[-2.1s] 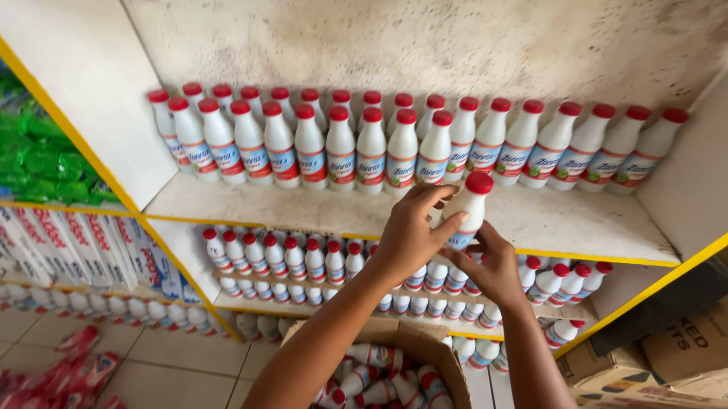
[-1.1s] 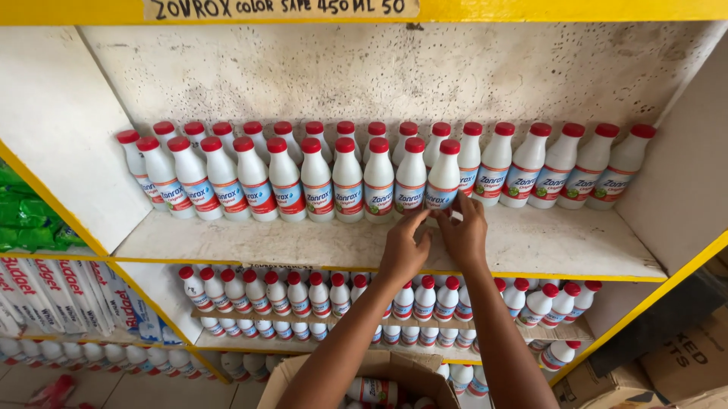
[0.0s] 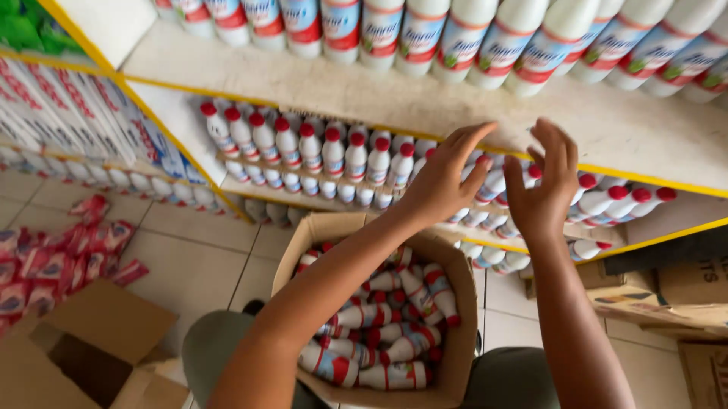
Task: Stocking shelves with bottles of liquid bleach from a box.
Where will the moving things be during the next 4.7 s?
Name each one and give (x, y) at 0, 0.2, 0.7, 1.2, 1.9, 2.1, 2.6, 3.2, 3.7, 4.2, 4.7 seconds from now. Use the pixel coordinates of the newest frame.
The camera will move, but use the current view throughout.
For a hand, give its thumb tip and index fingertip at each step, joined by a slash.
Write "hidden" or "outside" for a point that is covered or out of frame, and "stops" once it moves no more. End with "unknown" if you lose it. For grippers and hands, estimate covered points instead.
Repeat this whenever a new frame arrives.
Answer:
white bleach bottle with red cap: hidden hidden hidden (351, 322) (385, 268) (459, 232) (599, 123) (600, 57) (603, 37) (601, 40) (585, 76)
left hand: (488, 162)/(492, 124) (420, 256)/(415, 232) (375, 337)/(379, 335) (358, 326)/(356, 326) (381, 277)/(371, 269) (447, 249)/(433, 231) (569, 158)/(566, 119) (558, 127)/(569, 72) (559, 130)/(569, 80) (554, 130)/(563, 79) (460, 260)/(460, 222)
right hand: (512, 160)/(541, 122) (435, 260)/(436, 238) (380, 327)/(374, 313) (360, 336)/(359, 309) (389, 294)/(386, 258) (452, 266)/(463, 218) (571, 162)/(615, 107) (572, 99)/(614, 54) (575, 89)/(613, 52) (572, 92)/(613, 56) (498, 224)/(508, 203)

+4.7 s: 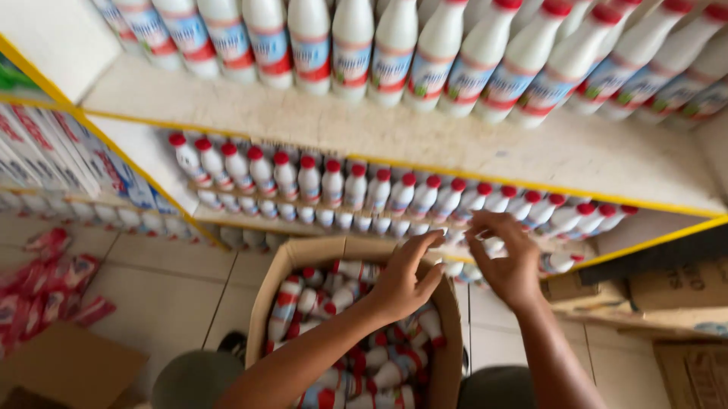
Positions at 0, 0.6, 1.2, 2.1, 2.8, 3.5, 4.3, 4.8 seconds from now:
white bleach bottle with red cap: hidden (388, 374) (388, 364) (511, 210) (594, 105) (588, 74) (579, 79) (579, 79)
left hand: (441, 268)/(439, 231) (388, 402)/(382, 379) (377, 388)/(369, 374) (535, 224)/(525, 189) (545, 153)/(559, 123) (536, 150)/(555, 106) (495, 217)/(502, 207) (378, 271)/(379, 267)
right hand: (476, 232)/(485, 211) (412, 382)/(397, 362) (399, 378)/(395, 361) (472, 239)/(498, 212) (558, 139)/(596, 120) (552, 114)/(593, 88) (334, 359)/(322, 342) (406, 311)/(406, 294)

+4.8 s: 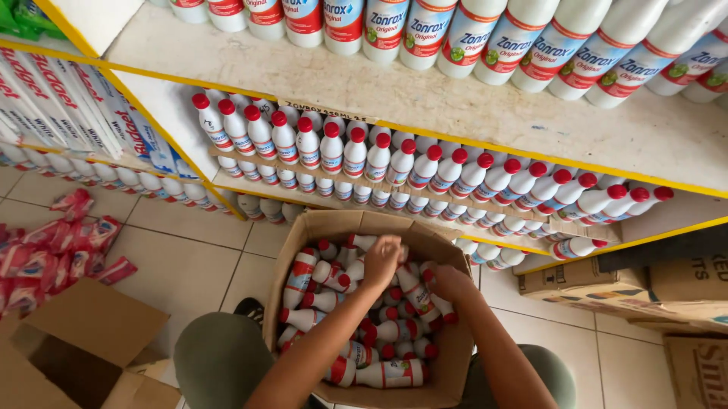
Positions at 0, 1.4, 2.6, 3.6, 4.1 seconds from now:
white bleach bottle with red cap: hidden (392, 253) (661, 84) (690, 33) (686, 32)
left hand: (399, 245)/(400, 241) (387, 271)/(382, 243) (622, 141)/(657, 82) (627, 121)/(667, 67) (623, 127)/(653, 72)
right hand: (427, 286)/(427, 268) (388, 272)/(405, 241) (651, 115)/outside (654, 77)/(706, 60) (654, 84)/(699, 59)

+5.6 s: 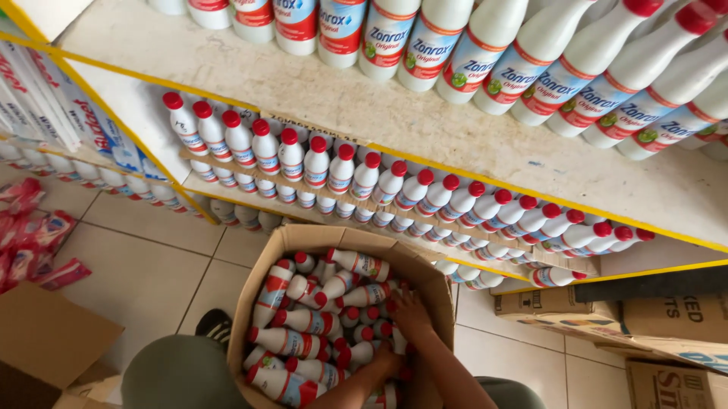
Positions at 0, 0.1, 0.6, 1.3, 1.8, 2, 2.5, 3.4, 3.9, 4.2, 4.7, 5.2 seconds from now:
white bleach bottle with red cap: (400, 335) (399, 336) (398, 311) (572, 252) outside outside outside outside outside stops
left hand: (414, 355)/(412, 348) (414, 356)/(410, 350) (385, 326)/(376, 323) (614, 269)/(631, 224) outside outside (727, 163)/outside (702, 153)/(726, 121) (605, 249)/(630, 203) (415, 307)/(417, 281) (371, 360)/(364, 338) (370, 348)/(367, 342)
right hand: (397, 317)/(389, 304) (397, 317)/(389, 304) (407, 319)/(397, 294) (512, 265)/(556, 232) (703, 202)/outside (722, 187)/outside outside (726, 124)/outside (620, 222)/(655, 196) (420, 296)/(420, 266) (391, 343)/(388, 333) (393, 362)/(386, 337)

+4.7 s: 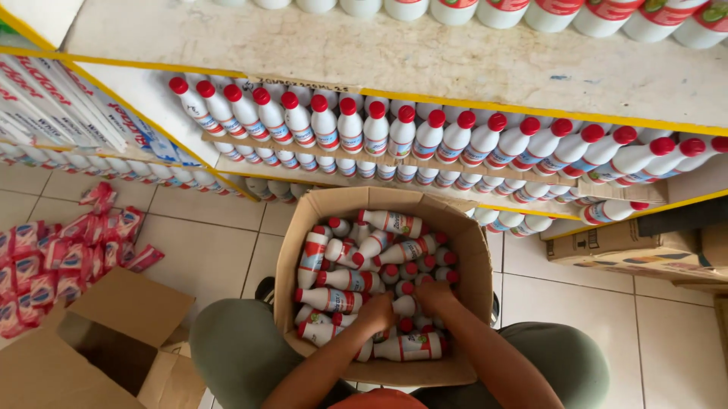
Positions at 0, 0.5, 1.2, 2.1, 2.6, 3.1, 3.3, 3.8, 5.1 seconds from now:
white bleach bottle with red cap: (404, 306) (409, 301) (518, 240) outside outside outside outside outside outside
left hand: (400, 317)/(392, 297) (399, 306)/(396, 301) (567, 235)/(547, 202) outside outside outside outside (674, 175)/(707, 127) (405, 357)/(408, 339)
right hand: (420, 300)/(417, 291) (424, 318)/(416, 295) (494, 264)/(505, 230) outside outside outside outside (719, 141)/outside unknown

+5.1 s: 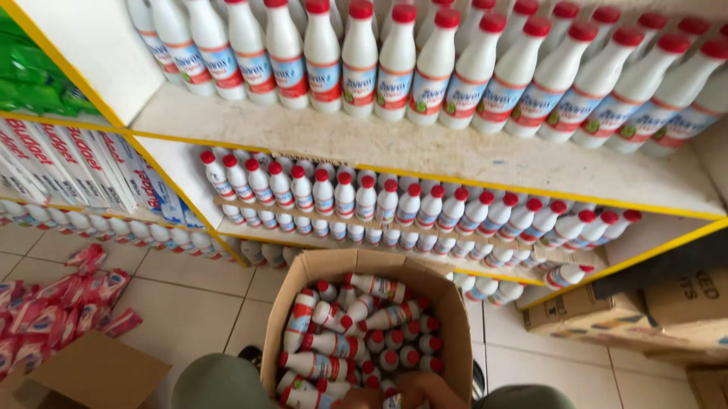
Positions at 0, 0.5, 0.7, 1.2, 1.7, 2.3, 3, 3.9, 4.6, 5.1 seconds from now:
white bleach bottle with red cap: (390, 398) (414, 302) (477, 255) (701, 180) outside outside outside outside outside outside
left hand: outside (395, 309)/(397, 283) (469, 248)/(470, 217) (661, 211)/(670, 176) (698, 192)/(713, 158) (684, 175)/(705, 144) (672, 182)/(701, 151) (682, 185)/(693, 153) stops

